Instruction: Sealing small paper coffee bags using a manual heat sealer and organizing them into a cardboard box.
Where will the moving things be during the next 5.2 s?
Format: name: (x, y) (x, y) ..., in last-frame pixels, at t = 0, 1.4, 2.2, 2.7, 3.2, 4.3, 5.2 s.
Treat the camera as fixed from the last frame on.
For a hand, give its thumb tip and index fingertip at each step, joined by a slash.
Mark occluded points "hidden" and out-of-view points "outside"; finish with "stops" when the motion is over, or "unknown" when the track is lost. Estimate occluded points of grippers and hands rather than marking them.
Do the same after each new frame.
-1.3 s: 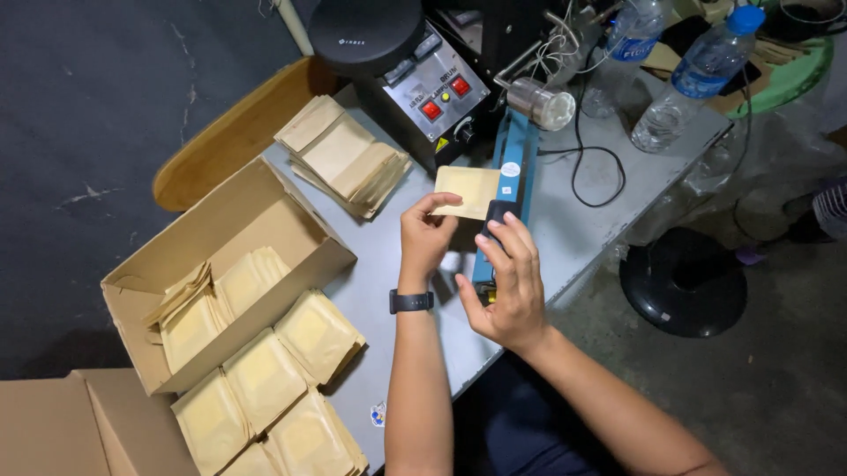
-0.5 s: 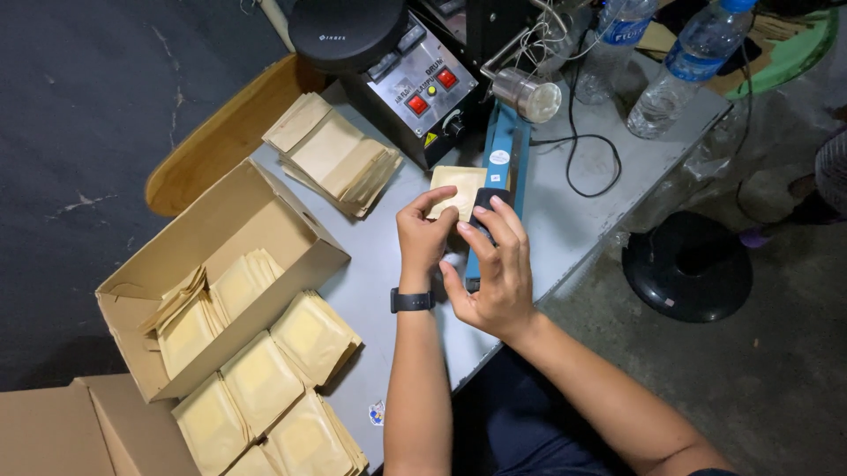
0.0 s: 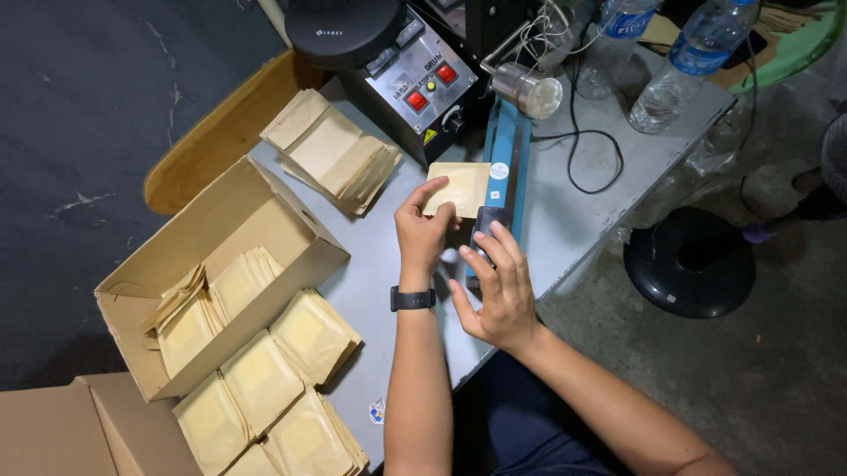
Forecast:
left hand: (449, 207)/(444, 177) (448, 210)/(444, 178) (447, 210)/(443, 180) (445, 210)/(442, 178) (443, 207)/(437, 176) (448, 202)/(428, 186) (448, 203)/(429, 187)

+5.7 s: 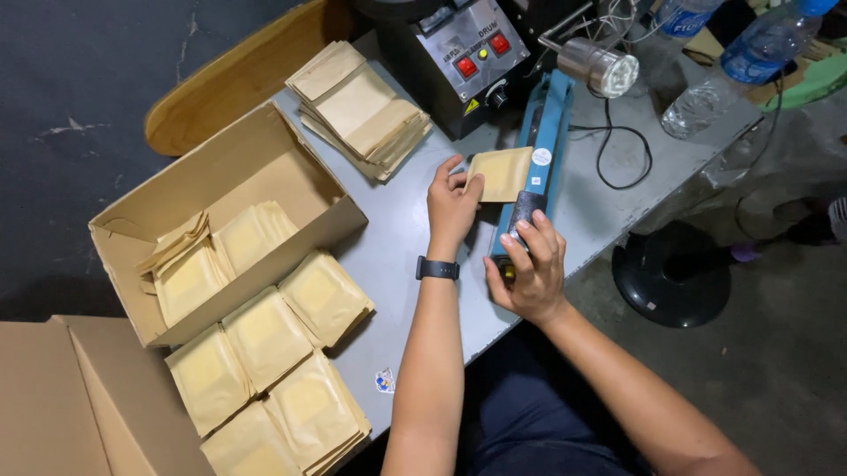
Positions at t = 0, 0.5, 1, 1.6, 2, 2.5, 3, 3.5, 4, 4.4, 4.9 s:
small kraft paper coffee bag: (500, 175) (500, 175) (500, 174) (498, 175) (489, 171) (454, 275) (422, 400) (380, 431) (369, 466) outside (302, 433)
blue heat sealer arm with black handle: (536, 180) (536, 179) (537, 178) (540, 181) (545, 180) (552, 172) (501, 223) stops
left hand: (480, 178)/(460, 160) (479, 177)/(460, 159) (478, 178)/(459, 161) (480, 177)/(459, 159) (473, 173)/(447, 152) (440, 305)/(422, 293) (422, 435)/(408, 426) (377, 460)/(373, 449) outside outside (296, 467)/(317, 457)
right hand: (487, 260)/(502, 237) (489, 258)/(502, 236) (489, 259)/(502, 236) (491, 260)/(504, 236) (491, 270)/(508, 235) (484, 275)/(518, 225) (429, 357)/(427, 361) (405, 411)/(403, 409) (403, 430)/(384, 438) (367, 410)/(352, 398) (351, 394)/(341, 378)

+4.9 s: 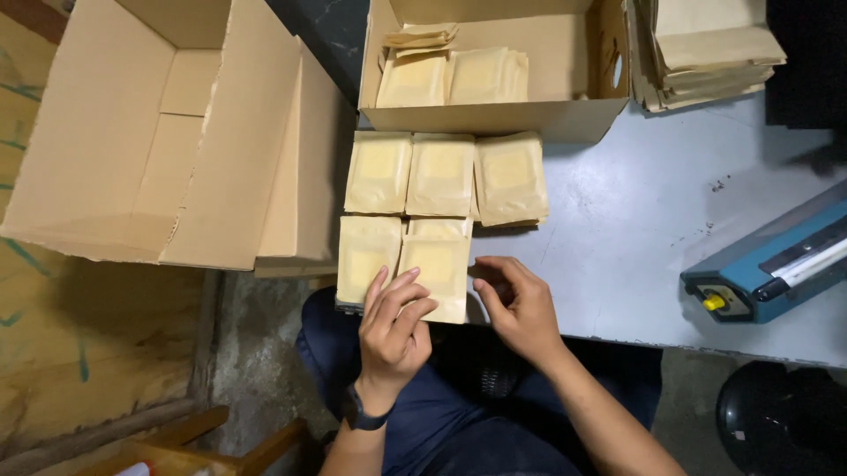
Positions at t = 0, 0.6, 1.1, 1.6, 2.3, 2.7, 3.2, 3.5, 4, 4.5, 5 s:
small kraft paper coffee bag: (434, 278) (434, 263) (434, 262) (435, 259) (436, 260) (435, 261) (435, 260) (435, 260) (433, 263) (433, 262) (440, 261)
left hand: (412, 298)/(434, 305) (415, 288)/(432, 295) (413, 290)/(429, 292) (415, 293)/(430, 285) (426, 301)/(432, 282) (447, 312)/(432, 281) (445, 314)/(431, 283) (445, 316)/(431, 285) (408, 294)/(352, 259) (420, 294)/(387, 273) (426, 299)/(392, 272)
right hand: (476, 280)/(477, 261) (468, 268)/(473, 272) (466, 273)/(473, 257) (471, 275)/(467, 253) (476, 275)/(473, 255) (463, 263)/(466, 234) (438, 259)/(457, 224) (439, 261)/(460, 226) (451, 270)/(469, 238) (448, 270)/(463, 241) (451, 271)/(463, 245)

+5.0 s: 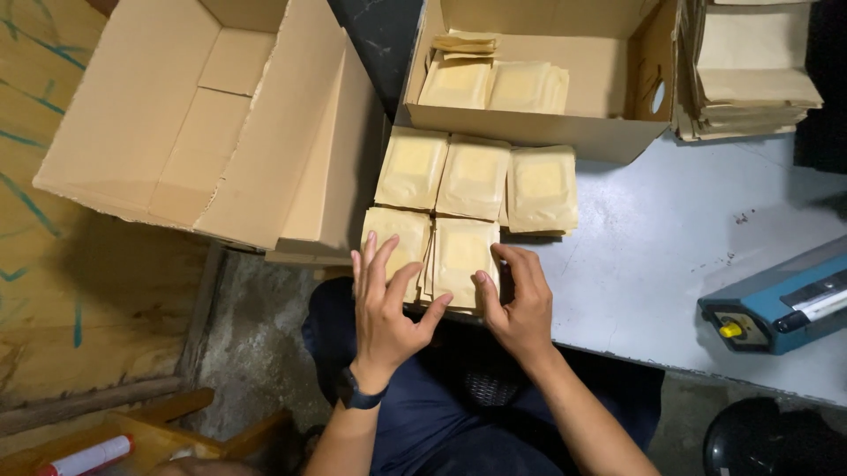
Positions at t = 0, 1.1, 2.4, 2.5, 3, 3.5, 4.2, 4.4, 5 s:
small kraft paper coffee bag: hidden hidden (544, 131) (551, 179) (572, 342) (668, 322) (769, 257) (790, 252) (819, 237)
blue heat sealer arm with black handle: (824, 303) (824, 303) (824, 303) (824, 303) (824, 303) (824, 303) (824, 303) (824, 303) outside
left hand: (454, 296)/(422, 266) (453, 132)/(457, 124) (525, 98)/(520, 93) (542, 132)/(535, 139) (621, 324)/(609, 319) (644, 311)/(632, 281) (770, 240)/(749, 193) (798, 239)/(788, 193) (828, 226)/(814, 181)
right hand: (479, 271)/(494, 247) (576, 289)/(583, 273) (583, 283)/(583, 272) (588, 283)/(588, 272) (595, 327)/(591, 324) (694, 342)/(687, 357) (832, 398)/(841, 390) outside outside

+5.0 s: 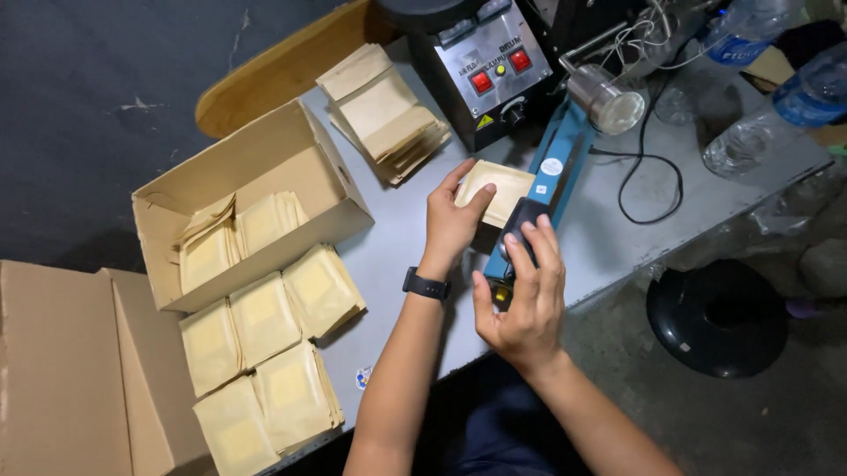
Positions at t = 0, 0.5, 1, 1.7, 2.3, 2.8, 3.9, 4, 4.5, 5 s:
left hand: (487, 187)/(467, 161) (488, 186)/(467, 161) (487, 184)/(467, 158) (491, 187)/(470, 161) (489, 196)/(472, 167) (484, 200)/(467, 164) (484, 201)/(468, 169) (484, 201)/(468, 170) (488, 204)/(468, 169) (464, 203)/(459, 181)
right hand: (477, 272)/(510, 238) (475, 268)/(493, 239) (474, 271)/(493, 240) (481, 272)/(495, 244) (482, 270)/(494, 248) (480, 269)/(490, 250) (485, 268)/(492, 251) (483, 269)/(492, 251) (474, 273)/(491, 252) (467, 259)/(493, 234)

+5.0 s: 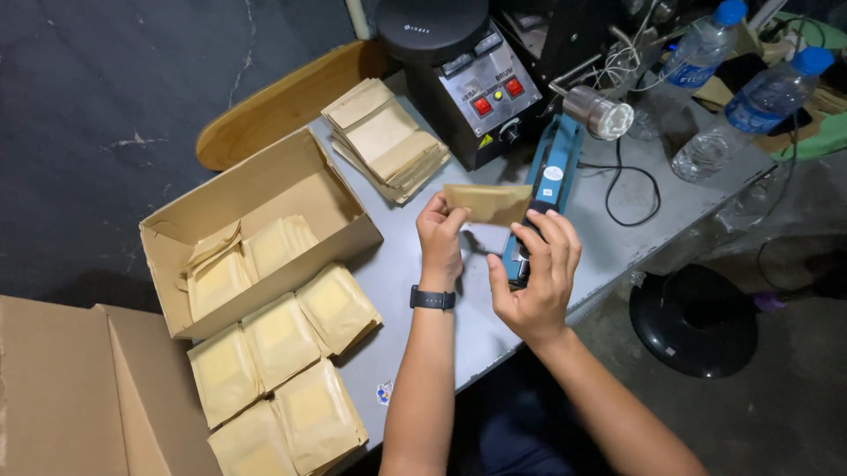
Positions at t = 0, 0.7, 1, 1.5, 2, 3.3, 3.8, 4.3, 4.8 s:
small kraft paper coffee bag: (487, 204) (492, 187) (492, 205) (497, 205) (498, 201) (500, 202) stops
blue heat sealer arm with black handle: (548, 192) (549, 193) (551, 192) (550, 196) (548, 201) (544, 206) (544, 207) stops
left hand: (469, 212)/(463, 192) (482, 213)/(468, 188) (468, 203)/(451, 177) (502, 210)/(481, 181) (500, 206)/(470, 180) (500, 207)/(476, 175) (501, 207)/(477, 174) (498, 207)/(475, 176) (488, 209)/(467, 185)
right hand: (490, 252)/(513, 226) (493, 254)/(511, 229) (491, 255)/(512, 230) (489, 260)/(508, 237) (488, 265)/(506, 242) (489, 269)/(505, 246) stops

